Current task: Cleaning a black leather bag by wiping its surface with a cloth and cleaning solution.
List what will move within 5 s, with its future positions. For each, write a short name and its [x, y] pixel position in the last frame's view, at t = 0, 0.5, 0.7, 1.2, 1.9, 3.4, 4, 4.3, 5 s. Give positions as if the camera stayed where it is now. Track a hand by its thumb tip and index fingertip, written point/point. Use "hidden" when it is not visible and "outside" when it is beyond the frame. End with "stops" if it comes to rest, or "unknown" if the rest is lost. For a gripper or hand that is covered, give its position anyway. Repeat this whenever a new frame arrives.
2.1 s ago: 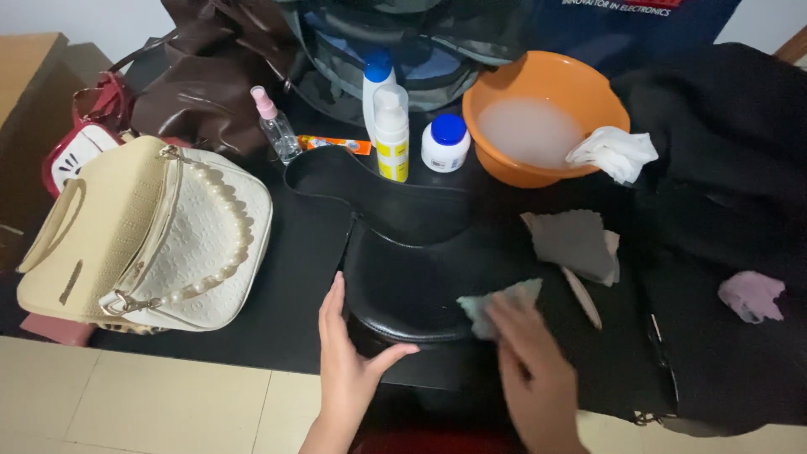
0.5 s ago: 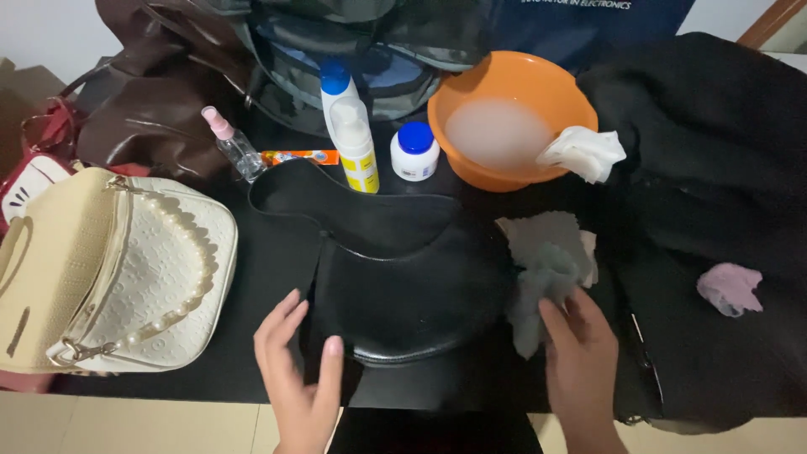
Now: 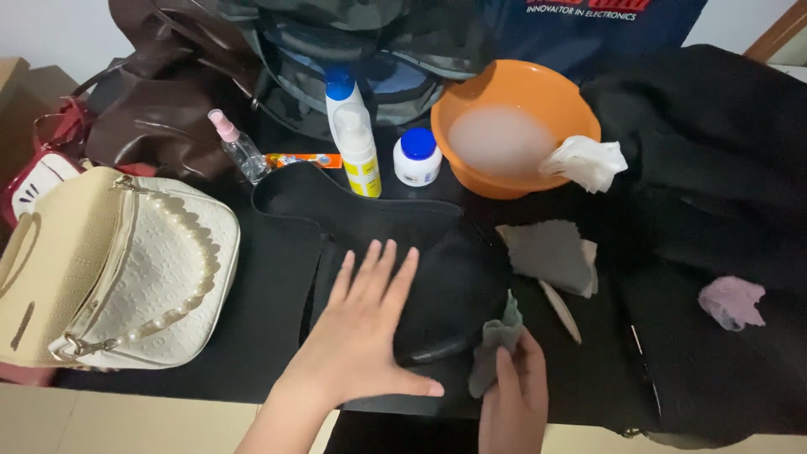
black leather bag: [416, 300] [422, 289] [421, 289] [409, 260] [386, 294] [306, 298] [328, 314] [340, 302] [348, 312]
green and gray cloth: [497, 344] [522, 336] [493, 369] [389, 347] [362, 189] [385, 368] [437, 329] [484, 298] [416, 275]
left hand: [442, 389]/[414, 254] [414, 363]/[424, 258] [400, 370]/[409, 268] [384, 387]/[368, 302] [361, 357]/[363, 296] [233, 318]/[290, 274] [231, 349]/[279, 301] [261, 336]/[317, 341] [380, 386]/[243, 313]
right hand: [508, 337]/[518, 319] [541, 336]/[557, 324] [503, 378]/[500, 368] [392, 386]/[359, 370] [394, 182]/[371, 188] [391, 391]/[371, 385] [456, 345]/[451, 323] [492, 309]/[495, 283] [438, 284]/[414, 271]

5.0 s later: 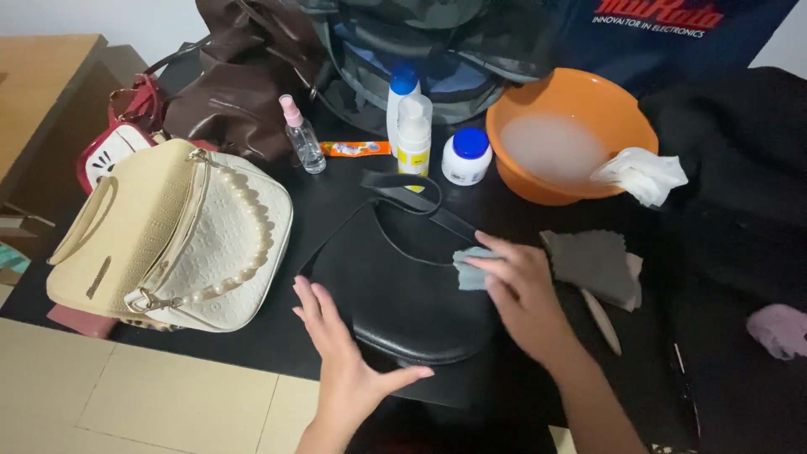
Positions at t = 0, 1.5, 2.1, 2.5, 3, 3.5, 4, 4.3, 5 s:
black leather bag: [406, 296] [401, 296] [401, 293] [407, 294] [400, 299] [405, 289] [420, 323] [416, 322] [421, 318]
green and gray cloth: [474, 267] [352, 229] [459, 295] [458, 291] [354, 230] [368, 302] [480, 276] [484, 303] [378, 316]
left hand: [432, 370]/[314, 284] [390, 347]/[312, 288] [340, 318]/[313, 278] [342, 314]/[341, 292] [354, 317]/[341, 306] [332, 323]/[295, 291] [362, 368]/[339, 291] [413, 396]/[324, 297] [405, 380]/[298, 308]
right hand: [496, 278]/[472, 264] [373, 243]/[343, 208] [483, 307]/[439, 284] [471, 312]/[425, 281] [364, 241]/[347, 203] [364, 329]/[326, 297] [499, 303]/[469, 266] [473, 324]/[443, 290] [375, 351]/[336, 306]

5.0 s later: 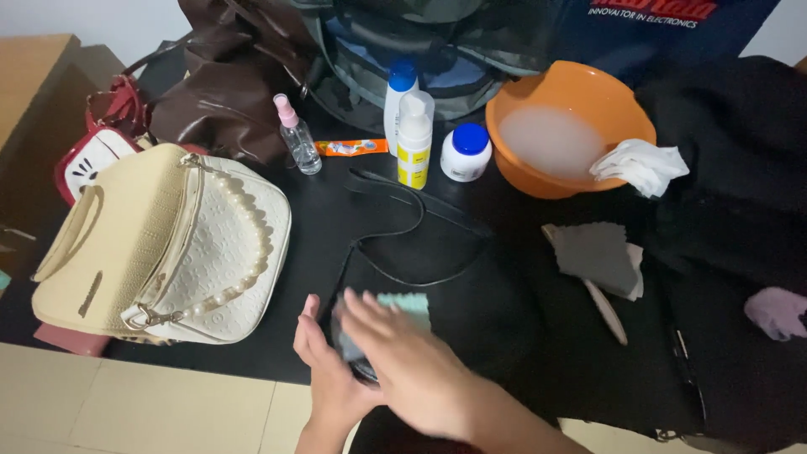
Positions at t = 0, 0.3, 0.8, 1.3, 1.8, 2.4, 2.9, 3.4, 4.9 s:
black leather bag: [429, 322] [423, 318] [426, 317] [441, 308] [444, 307] [449, 306] [433, 307] [444, 316] [446, 299]
green and gray cloth: [385, 322] [420, 343] [475, 354] [484, 346] [510, 278] [540, 385] [433, 293] [519, 406] [394, 351]
left hand: [414, 384]/[301, 318] [421, 405]/[306, 311] [424, 402]/[322, 296] [420, 381]/[321, 289] [419, 366]/[339, 287] [416, 368]/[336, 289] [415, 371]/[337, 291] [346, 388]/[310, 294] [323, 367]/[329, 307]
right hand: [383, 358]/[340, 314] [433, 364]/[380, 327] [509, 370]/[434, 349] [524, 363]/[441, 351] [523, 305]/[464, 273] [573, 364]/[518, 357] [450, 317]/[415, 284] [557, 390]/[498, 379] [358, 412]/[358, 356]

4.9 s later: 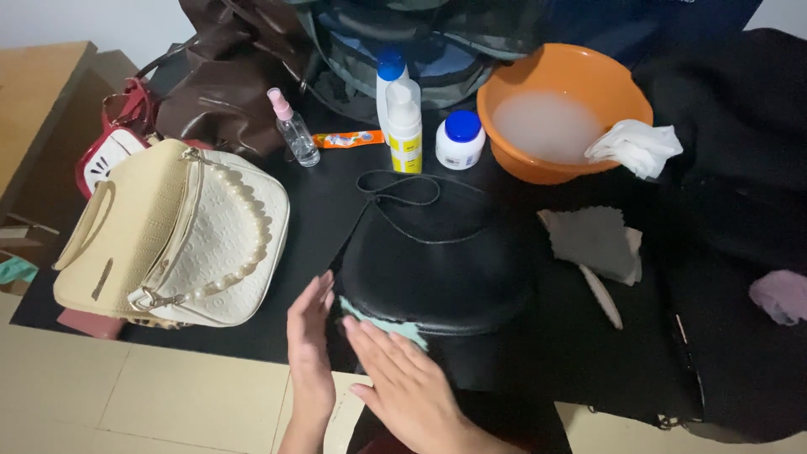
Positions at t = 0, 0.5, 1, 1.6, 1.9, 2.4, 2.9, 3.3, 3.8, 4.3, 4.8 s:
black leather bag: [431, 275] [431, 271] [431, 271] [430, 264] [434, 270] [436, 268] [441, 263] [441, 263] [431, 261] stops
green and gray cloth: [385, 328] [451, 332] [390, 334] [340, 236] [340, 268] [447, 350] [518, 326] [511, 322] [534, 266] [530, 273] [477, 322]
left hand: [311, 338]/[320, 284] [432, 386]/[432, 377] [406, 354]/[390, 329] [304, 234]/[349, 216] [302, 266]/[343, 241] [456, 395]/[442, 343] [543, 387]/[519, 318] [441, 352]/[451, 330] [333, 267]/[344, 244] [335, 270]/[347, 244] [346, 278]/[350, 249]
right hand: [351, 385]/[349, 331] [434, 388]/[439, 341] [524, 324]/[536, 302] [533, 297]/[538, 258] [517, 321]/[533, 267] [520, 321]/[527, 277] [558, 320]/[555, 309] [525, 344]/[522, 315] [539, 295]/[535, 273] [529, 290]/[538, 274] [435, 348]/[451, 327]

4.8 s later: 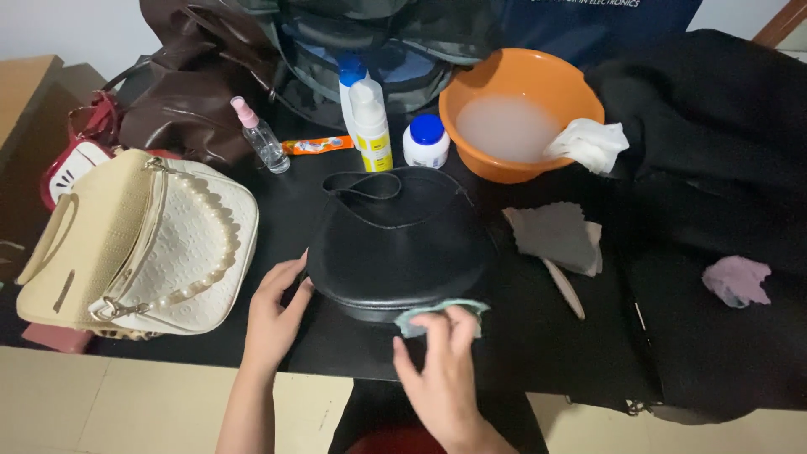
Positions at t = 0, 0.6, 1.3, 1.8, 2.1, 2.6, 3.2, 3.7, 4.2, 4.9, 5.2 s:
green and gray cloth: [440, 317] [461, 318] [529, 321] [576, 214] [560, 226] [658, 162] outside [687, 194] [766, 192] [737, 197] [716, 200]
gray and pink cloth: [554, 235] [554, 235] [554, 235] [554, 235] [542, 229] [602, 222] [734, 222] [645, 241] [659, 232] [704, 226] [652, 242]
right hand: [400, 344]/[414, 322] [444, 332]/[454, 316] [515, 310]/[527, 288] [585, 216]/[584, 198] [550, 227]/[563, 209] [684, 191]/[692, 174] outside [657, 222]/[671, 213] outside [760, 197]/[753, 188] [637, 240]/[665, 197]

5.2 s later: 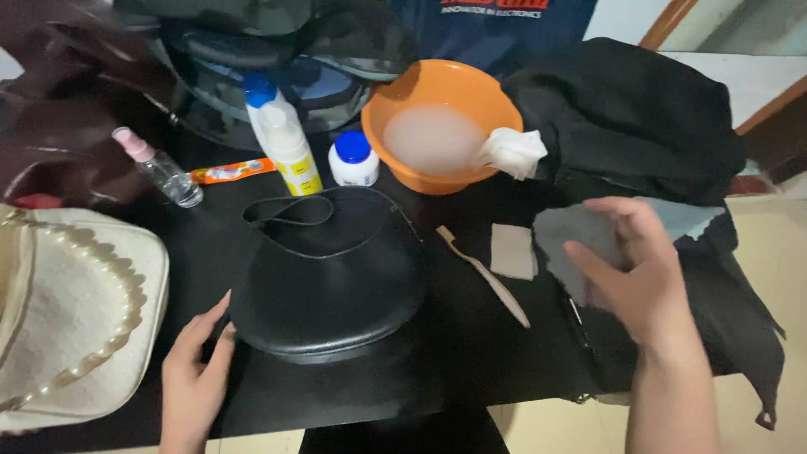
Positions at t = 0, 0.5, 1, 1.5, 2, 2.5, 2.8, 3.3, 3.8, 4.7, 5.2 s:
black leather bag: [328, 288] [329, 289] [326, 289] [331, 287] [330, 289] [324, 295] [329, 291] [316, 292] [344, 286] [359, 285] [334, 287]
gray and pink cloth: [580, 246] [384, 227] [395, 276] [276, 431] [387, 225] [392, 291] [328, 312] [265, 350] [283, 323] [311, 286] [366, 310]
left hand: [231, 328]/[233, 293] [270, 364]/[205, 289] [296, 359]/[239, 286] [287, 364]/[236, 288] [291, 367]/[235, 289] [291, 365]/[237, 290] [289, 366]/[236, 291] [293, 418]/[260, 361] [306, 329]/[297, 295] [361, 292]/[344, 254] [391, 330]/[398, 287]
right hand: [567, 249]/[586, 205] [402, 241]/[369, 218] [395, 314]/[369, 285] [306, 379]/[272, 334] [410, 246]/[380, 221] [375, 333]/[350, 307] [289, 362]/[270, 324] [294, 393]/[261, 388] [416, 288]/[414, 238] [415, 288]/[409, 242] [424, 280]/[414, 244]

